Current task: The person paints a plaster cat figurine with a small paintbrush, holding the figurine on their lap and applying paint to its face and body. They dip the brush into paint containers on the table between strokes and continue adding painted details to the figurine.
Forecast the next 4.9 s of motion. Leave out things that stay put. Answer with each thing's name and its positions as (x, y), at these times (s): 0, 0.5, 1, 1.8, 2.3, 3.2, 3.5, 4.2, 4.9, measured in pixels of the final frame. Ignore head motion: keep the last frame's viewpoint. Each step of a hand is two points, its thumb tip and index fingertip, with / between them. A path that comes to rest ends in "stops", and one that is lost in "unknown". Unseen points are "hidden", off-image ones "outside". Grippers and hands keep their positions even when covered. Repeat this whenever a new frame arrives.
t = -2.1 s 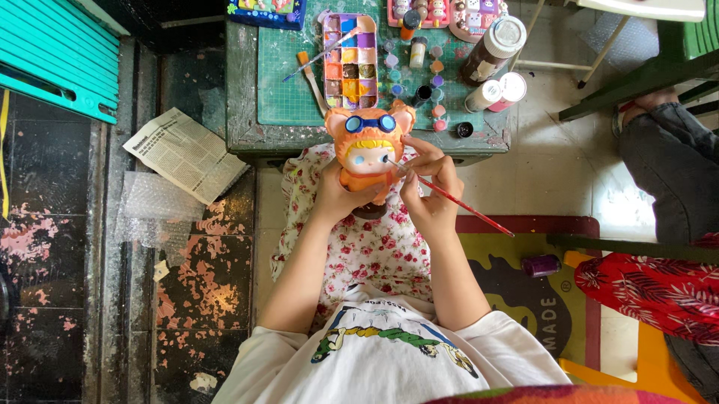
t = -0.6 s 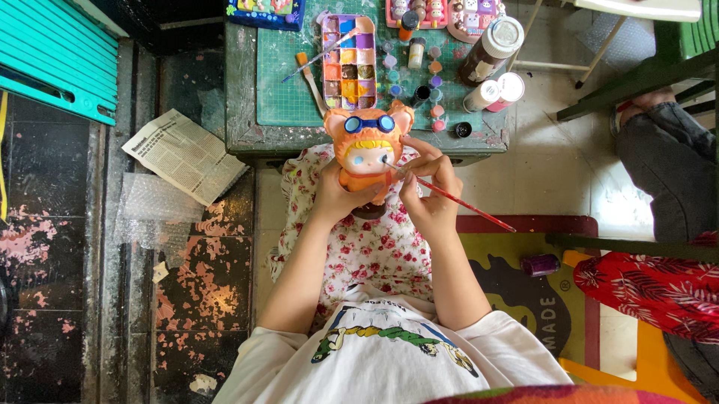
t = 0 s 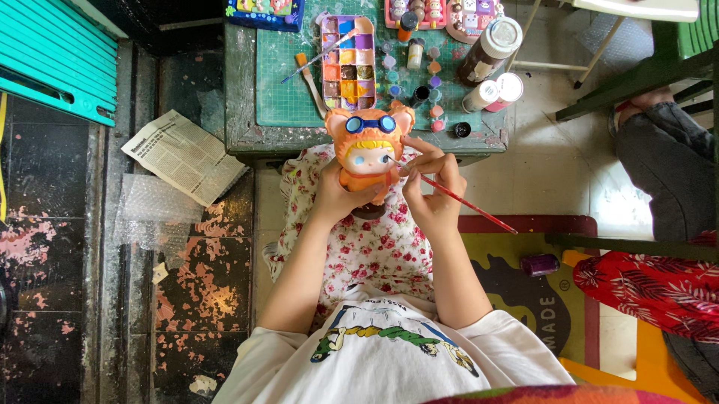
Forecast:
thin red paintbrush: (453, 195) (451, 195) (453, 194) (446, 196) (447, 197) (451, 195) (453, 195) (523, 175) (504, 140)
left hand: (381, 186)/(370, 159) (380, 187)/(369, 158) (379, 187)/(369, 160) (378, 187)/(369, 159) (379, 186)/(368, 158) (378, 187)/(368, 158) (378, 188)/(368, 158) (377, 174)/(368, 155) (377, 166)/(371, 150)
right hand: (411, 166)/(423, 173) (407, 166)/(420, 171) (410, 168)/(423, 174) (403, 170)/(416, 172) (405, 168)/(417, 173) (409, 169)/(419, 174) (408, 170)/(418, 176) (503, 158)/(504, 154) (490, 139)/(490, 137)

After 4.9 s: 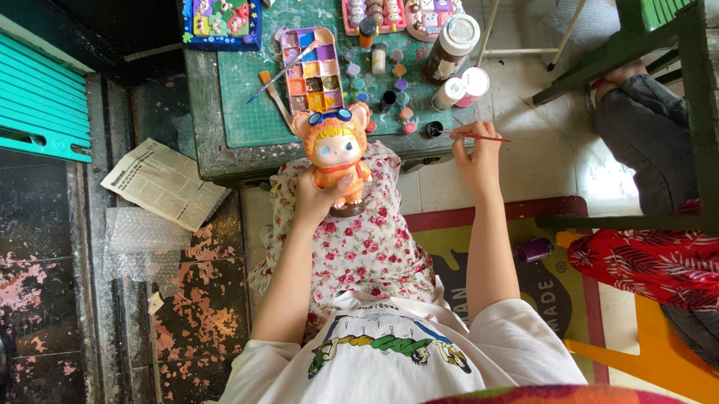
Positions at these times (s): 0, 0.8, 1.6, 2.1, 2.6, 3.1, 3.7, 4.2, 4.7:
thin red paintbrush: (473, 136) (465, 134) (452, 183) (413, 185) (399, 174) (394, 177) stops
right hand: (459, 136)/(459, 135) (449, 135)/(450, 134) (422, 169)/(423, 167) (374, 171)/(384, 171) (358, 168)/(369, 169) (356, 171)/(365, 169) stops

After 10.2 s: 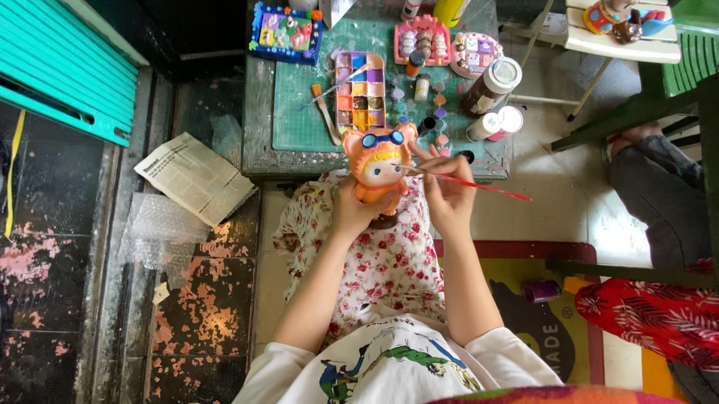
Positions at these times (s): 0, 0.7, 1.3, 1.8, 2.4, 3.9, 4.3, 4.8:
thin red paintbrush: (464, 183) (476, 196) (470, 195) (458, 190) (448, 194) (453, 196) (478, 184) (467, 195)
right hand: (425, 169)/(433, 170) (438, 178)/(446, 181) (431, 177)/(438, 180) (420, 176)/(428, 177) (414, 181)/(422, 173) (421, 179)/(428, 179) (444, 169)/(446, 173) (429, 177)/(435, 180)

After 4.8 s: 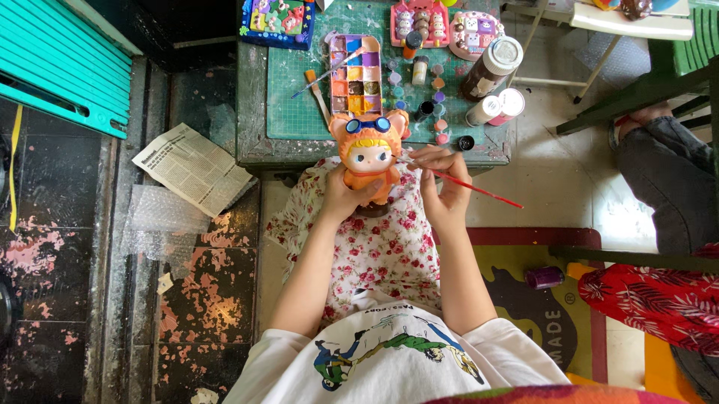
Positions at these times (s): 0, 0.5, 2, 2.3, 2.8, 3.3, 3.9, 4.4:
thin red paintbrush: (462, 183) (440, 188) (458, 187) (446, 189) (460, 183) (436, 174) (421, 194) (419, 199)
right hand: (423, 165)/(430, 168) (408, 174)/(413, 170) (424, 168)/(431, 170) (413, 172)/(419, 175) (422, 162)/(429, 164) (400, 164)/(408, 166) (393, 171)/(395, 171) (394, 176)/(394, 175)

